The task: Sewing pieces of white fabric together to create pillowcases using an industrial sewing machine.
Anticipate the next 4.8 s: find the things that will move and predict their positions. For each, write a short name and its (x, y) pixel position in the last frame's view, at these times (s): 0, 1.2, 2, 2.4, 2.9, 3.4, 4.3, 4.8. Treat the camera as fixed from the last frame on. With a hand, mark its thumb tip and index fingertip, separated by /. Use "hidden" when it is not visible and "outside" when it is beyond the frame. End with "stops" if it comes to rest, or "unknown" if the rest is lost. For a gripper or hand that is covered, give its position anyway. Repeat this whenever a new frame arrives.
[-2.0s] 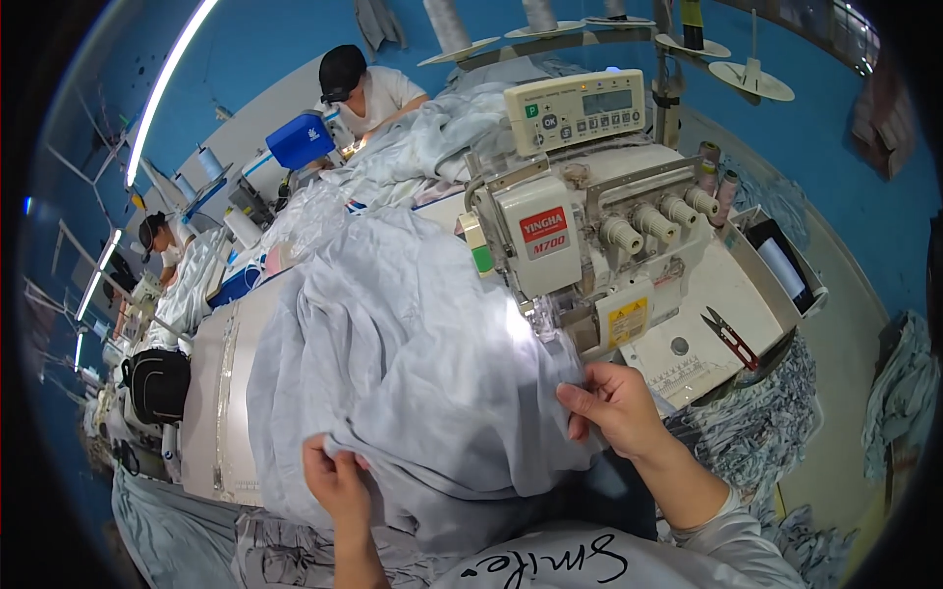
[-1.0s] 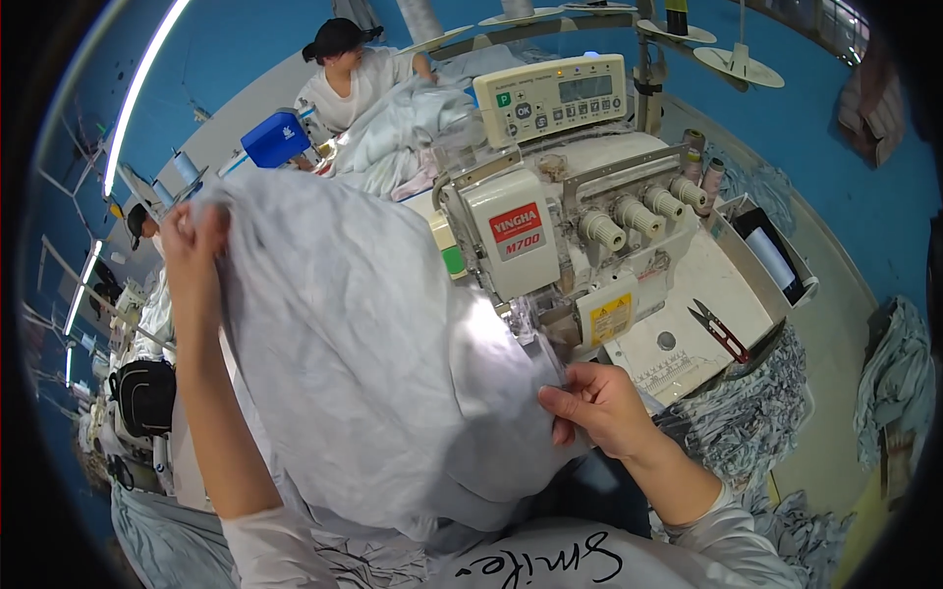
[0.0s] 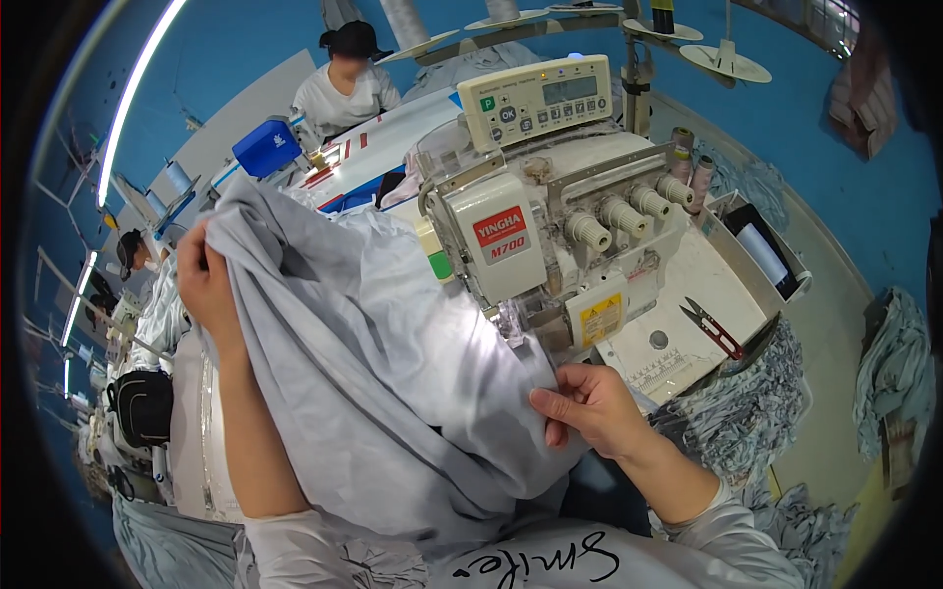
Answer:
large white fabric piece with ties: (390, 368) (400, 374) (386, 364) (389, 371) (363, 359) (365, 357) (316, 365) (331, 385)
left hand: (212, 235)/(211, 224) (302, 281)/(291, 255) (254, 243)/(249, 245) (406, 327)/(382, 262) (502, 411)/(517, 397) (483, 406)/(504, 397) (408, 365)/(434, 336) (458, 431)/(494, 395)
right hand: (535, 397)/(545, 409) (540, 392)/(551, 409) (535, 398)/(547, 409) (544, 390)/(550, 403) (543, 394)/(545, 401) (543, 398)/(533, 376) (547, 486)/(563, 446) (557, 498)/(555, 473)

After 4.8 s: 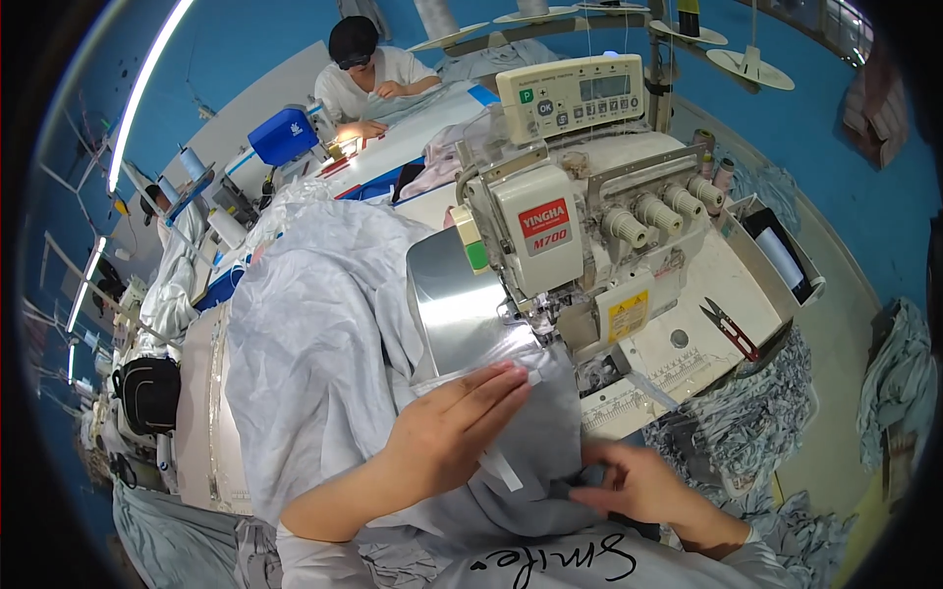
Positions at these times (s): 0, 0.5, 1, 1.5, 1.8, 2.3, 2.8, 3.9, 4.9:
large white fabric piece with ties: (354, 375) (371, 366) (375, 364) (407, 373) (416, 383) (418, 385) (428, 393) (421, 372) (402, 370)
left hand: (485, 424)/(524, 389) (499, 402)/(539, 360) (484, 394)/(524, 347) (423, 457)/(421, 431) (386, 512)/(390, 511) (360, 500)/(386, 495) (338, 523)/(339, 513) (255, 238)/(271, 239) (333, 531)/(323, 523)
right hand: (578, 494)/(576, 469) (573, 405)/(576, 415) (567, 406)/(568, 415) (562, 396)/(572, 406) (562, 396)/(575, 405) (564, 393)/(571, 400) (564, 395)/(572, 402) (565, 393)/(568, 396) (430, 539)/(442, 547)

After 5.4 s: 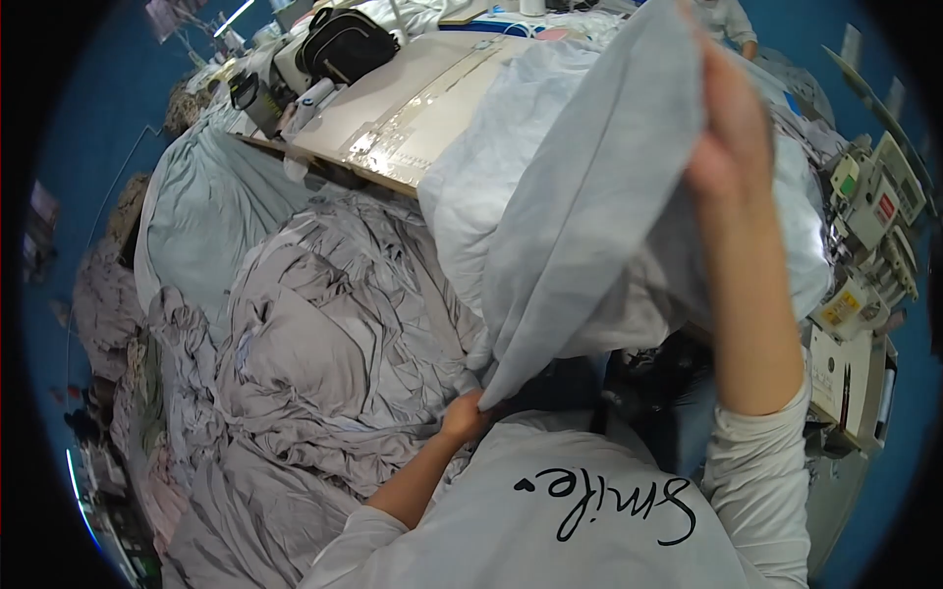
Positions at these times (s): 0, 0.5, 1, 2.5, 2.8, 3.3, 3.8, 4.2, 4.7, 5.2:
large white fabric piece with ties: (589, 206) (787, 210) (659, 242) (718, 234) (744, 227) (760, 215) (775, 185) (778, 156) (770, 170) (756, 208)
left hand: (495, 409)/(489, 395) (846, 219)/(874, 180) (601, 211)/(607, 168) (564, 172)/(556, 161) (610, 127)/(593, 106) (649, 48)/(641, 35) outside outside outside (651, 61)/(653, 56)
right hand: (672, 31)/(641, 30) (653, 349)/(673, 283) (659, 443)/(667, 418) (804, 303)/(790, 318) stops

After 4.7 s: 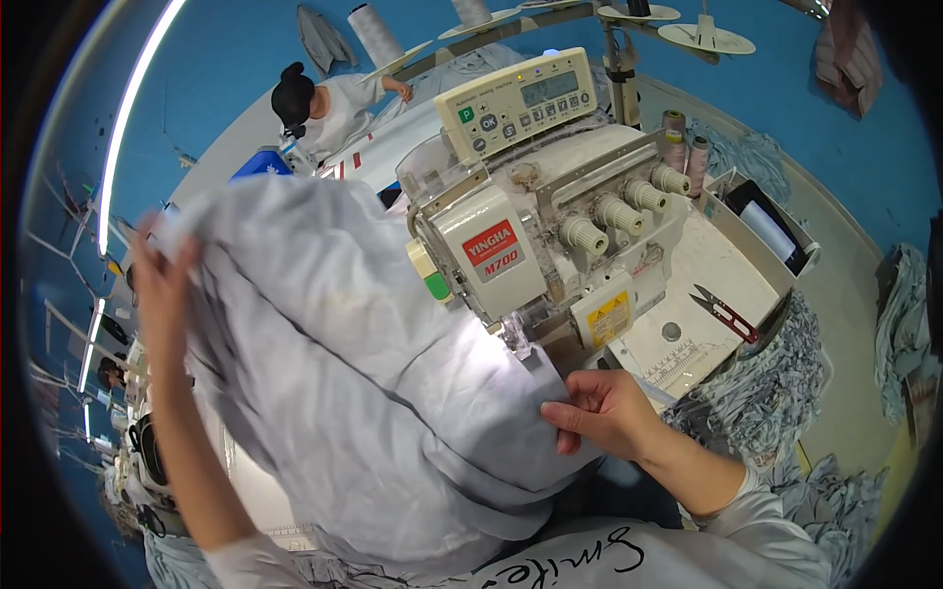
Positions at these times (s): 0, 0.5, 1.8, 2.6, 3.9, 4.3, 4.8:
large white fabric piece with ties: (368, 375) (400, 414) (376, 408) (404, 407) (372, 383) (349, 363) (391, 381)
left hand: (186, 269)/(169, 246) (239, 396)/(236, 388) (186, 320)/(174, 299) (410, 465)/(392, 444) (187, 209)/(186, 210) (161, 142)/(158, 147) (263, 252)/(241, 246)

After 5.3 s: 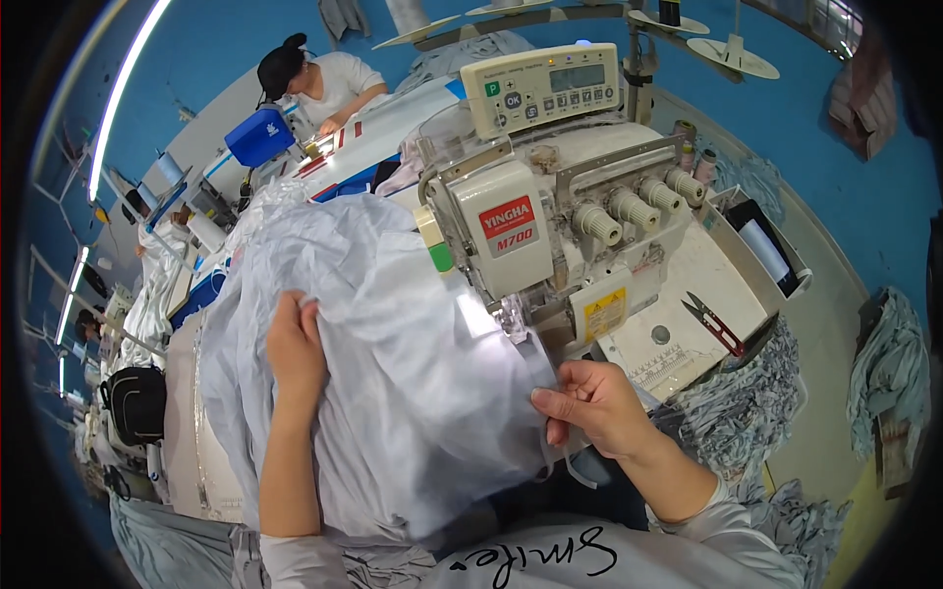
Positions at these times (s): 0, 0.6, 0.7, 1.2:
large white fabric piece with ties: (383, 368) (356, 341) stops
left hand: (312, 302)/(306, 301) (489, 406)/(506, 332) (512, 428)/(548, 377) (493, 423)/(514, 405)

